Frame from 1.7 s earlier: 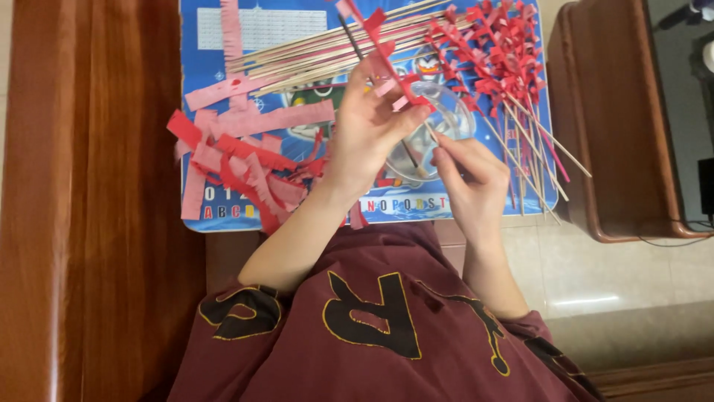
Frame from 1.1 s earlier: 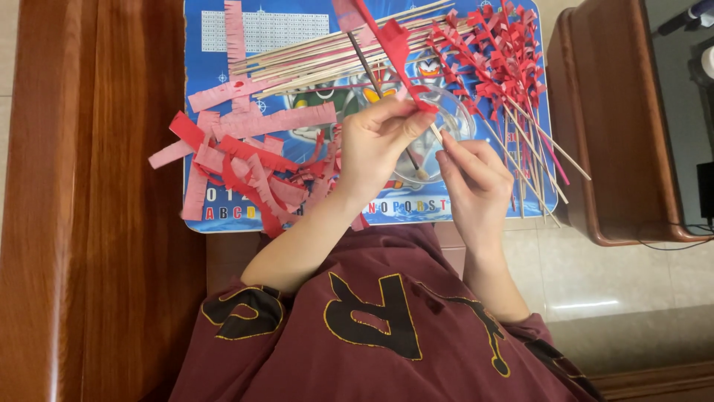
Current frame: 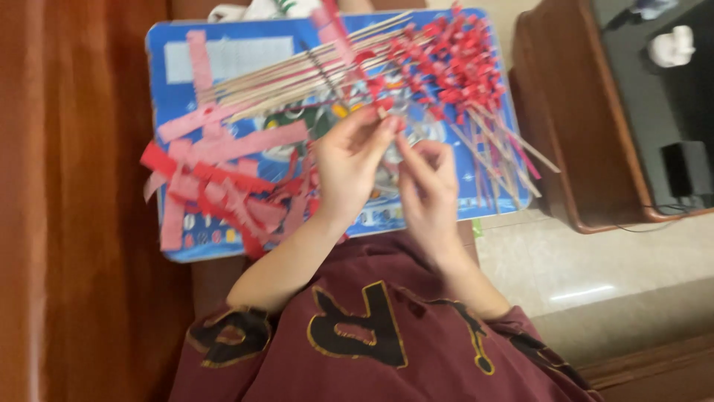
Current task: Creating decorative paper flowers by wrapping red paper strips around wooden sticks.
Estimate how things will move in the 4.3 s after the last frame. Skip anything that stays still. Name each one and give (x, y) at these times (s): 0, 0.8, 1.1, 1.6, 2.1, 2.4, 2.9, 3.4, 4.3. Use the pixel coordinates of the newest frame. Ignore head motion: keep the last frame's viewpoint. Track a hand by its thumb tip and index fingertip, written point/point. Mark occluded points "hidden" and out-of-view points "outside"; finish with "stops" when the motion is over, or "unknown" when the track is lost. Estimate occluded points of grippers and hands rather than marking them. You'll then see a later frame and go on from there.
stick wrapped in red fringed paper: (374, 89) (410, 107) (413, 113) (469, 92) (471, 89) (478, 89) (486, 91) (478, 114) (459, 72)
left hand: (388, 125)/(390, 113) (398, 140)/(404, 129) (400, 143)/(404, 131) (405, 143)/(401, 129) (407, 143)/(412, 125) (405, 145)/(406, 128) (410, 156)/(423, 153) (417, 168)/(440, 176) (266, 106)/(263, 97)
right hand: (404, 171)/(398, 139) (410, 125)/(424, 84) (416, 128)/(420, 92) (431, 121)/(450, 82) (432, 119)/(452, 75) (442, 116)/(463, 77) (441, 130)/(454, 85) (445, 161)/(424, 157) (478, 99)/(487, 85)

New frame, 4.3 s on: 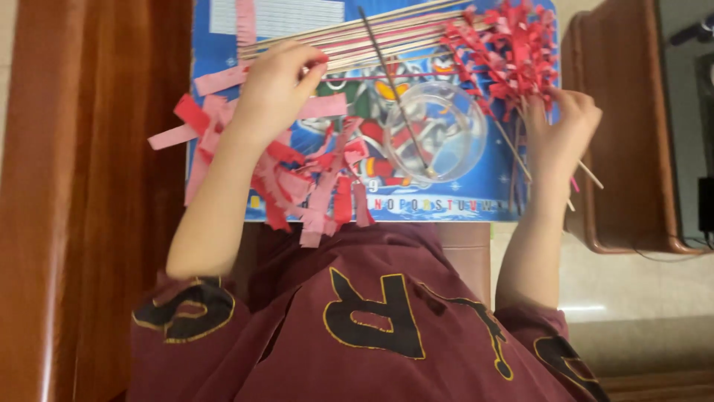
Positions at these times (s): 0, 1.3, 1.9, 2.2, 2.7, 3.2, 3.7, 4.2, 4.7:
thin wooden stick: hidden hidden (349, 26) outside (595, 181) (561, 126) (565, 140) (571, 140) (601, 167)
pink and red fringed paper strip: (307, 108) (307, 108) (307, 108) (307, 108) (307, 108) (307, 108) (314, 87) (317, 81) (303, 55)
left hand: (322, 70)/(321, 60) (323, 69)/(323, 62) (271, 35)/(264, 28) (158, 20)/(160, 7) (413, 157)/(428, 129) (308, 113)/(303, 94) (319, 97)/(320, 78) (318, 87)/(311, 77) (296, 76)/(301, 44)
right hand: (535, 104)/(548, 91) (500, 128)/(551, 79) (527, 111)/(538, 100) (536, 104)/(546, 96) (480, 158)/(469, 149) (502, 118)/(493, 113) (514, 126)/(511, 112) (518, 124)/(515, 113) (522, 137)/(518, 124)

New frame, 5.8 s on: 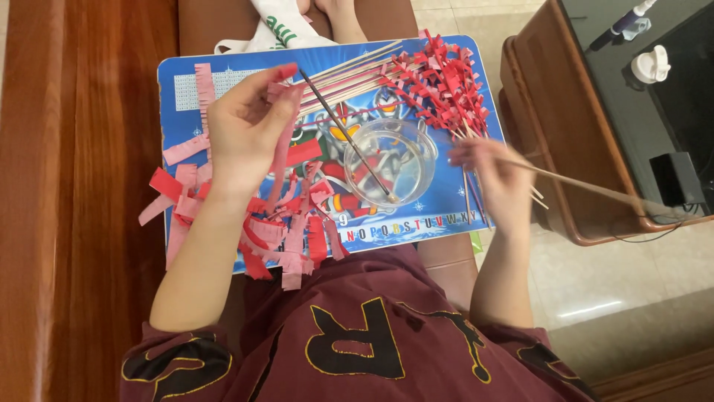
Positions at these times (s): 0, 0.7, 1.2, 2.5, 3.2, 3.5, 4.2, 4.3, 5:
thin wooden stick: (569, 180) (475, 104) (561, 73) (402, 148) (401, 152) (403, 154) (403, 151) (407, 149) (404, 157)
pink and red fringed paper strip: (284, 134) (281, 142) (334, 125) (370, 127) (369, 129) (370, 133) (372, 142) (378, 146) (370, 136)
left hand: (293, 90)/(292, 79) (292, 101)/(291, 89) (346, 89)/(347, 77) (384, 82)/(386, 65) (381, 85)/(385, 64) (383, 83)/(390, 79) (375, 82)/(382, 75) (375, 86)/(382, 76) (372, 82)/(374, 65)
right hand: (489, 144)/(478, 134) (466, 153)/(463, 119) (529, 142)/(535, 113) (411, 182)/(414, 156) (406, 186)/(413, 162) (409, 186)/(418, 158) (407, 181)/(407, 159) (411, 180)/(410, 159) (407, 187)/(410, 167)

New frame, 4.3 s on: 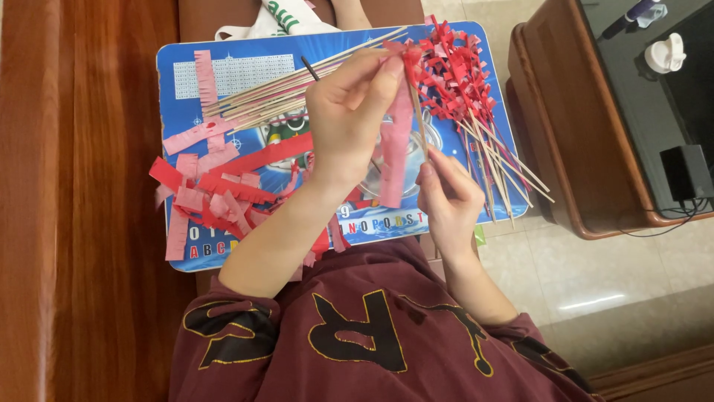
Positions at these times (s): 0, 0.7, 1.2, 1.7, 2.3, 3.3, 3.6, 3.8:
pink and red fringed paper strip: (397, 132) (391, 120) (397, 116) (421, 93) (405, 116) (403, 111) (408, 105) (410, 99)
left hand: (394, 69)/(402, 59) (391, 65)/(394, 48) (402, 74)/(394, 27) (401, 79)/(399, 59) (383, 78)/(399, 81) (410, 94)/(390, 37) (422, 104)/(402, 44) (422, 104)/(401, 53)
right hand: (424, 169)/(424, 148) (420, 177)/(423, 156) (432, 163)/(420, 160) (423, 167)/(427, 151) (430, 168)/(420, 160) (442, 169)/(421, 171) (435, 173)/(426, 169) (435, 171)/(431, 162)

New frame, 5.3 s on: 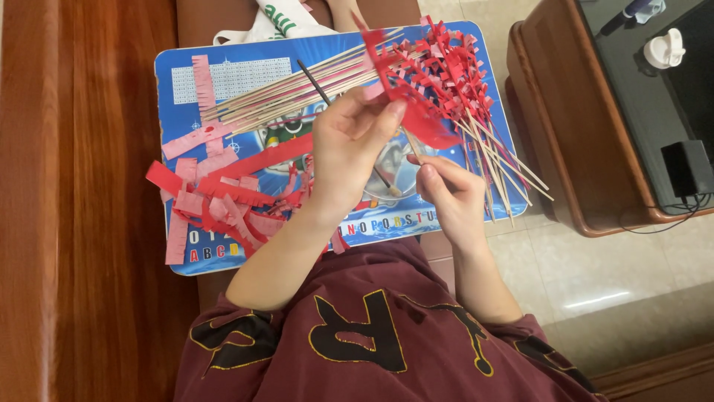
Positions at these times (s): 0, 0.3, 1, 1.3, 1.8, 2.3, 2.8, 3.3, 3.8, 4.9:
thin wooden stick: (408, 136) (408, 136) (415, 128) (409, 130) (411, 131) (419, 130) (426, 128) (421, 130) (418, 128) (405, 123)
left hand: (397, 108)/(398, 96) (402, 114)/(397, 103) (387, 108)/(398, 107) (405, 114)/(398, 93) (408, 120)/(391, 74) (423, 137)/(412, 91) (424, 138)/(410, 92) (426, 141)/(412, 100) (422, 142)/(407, 91) (396, 126)/(377, 80)
right hand: (425, 168)/(412, 159) (421, 174)/(418, 158) (426, 164)/(425, 147) (417, 169)/(419, 147) (437, 165)/(413, 166) (423, 167)/(416, 160) (431, 162)/(427, 156) (430, 167)/(431, 152) (429, 163)/(427, 156) (427, 154)/(417, 148)

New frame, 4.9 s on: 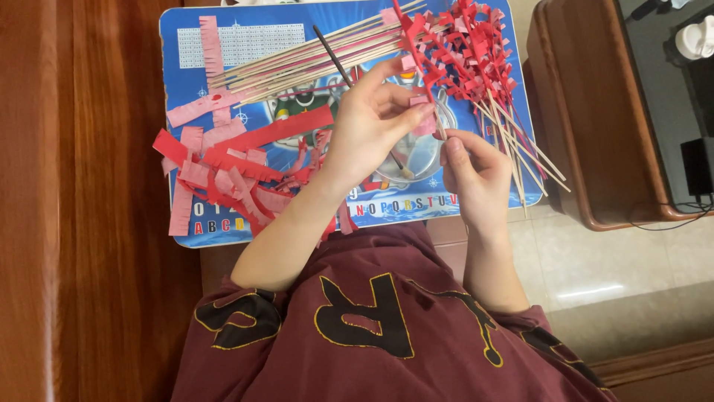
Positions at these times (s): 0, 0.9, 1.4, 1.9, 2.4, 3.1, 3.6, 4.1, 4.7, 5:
thin wooden stick: (433, 108) (418, 116) (376, 110) (369, 92) (389, 94) (404, 89) (408, 89) (413, 90) (416, 94) (405, 91)
pink and red fringed paper strip: (421, 73) (398, 82) (348, 70) (325, 56) (358, 59) (378, 61) (378, 59) (393, 58) (395, 58) (380, 47)
left hand: (425, 110)/(410, 59) (412, 121)/(402, 72) (364, 99)/(349, 41) (348, 74)/(332, 50) (385, 82)/(372, 47) (390, 86)/(363, 35) (395, 88)/(376, 47) (400, 95)/(369, 31) (408, 97)/(371, 38) (405, 97)/(383, 55)
right hand: (452, 143)/(442, 136) (444, 138)/(427, 136) (434, 118)/(429, 94) (456, 109)/(444, 96) (422, 125)/(396, 100) (424, 121)/(425, 110) (429, 118)/(433, 107) (428, 122)/(429, 112) (429, 125)/(431, 114) (427, 130)/(433, 120)

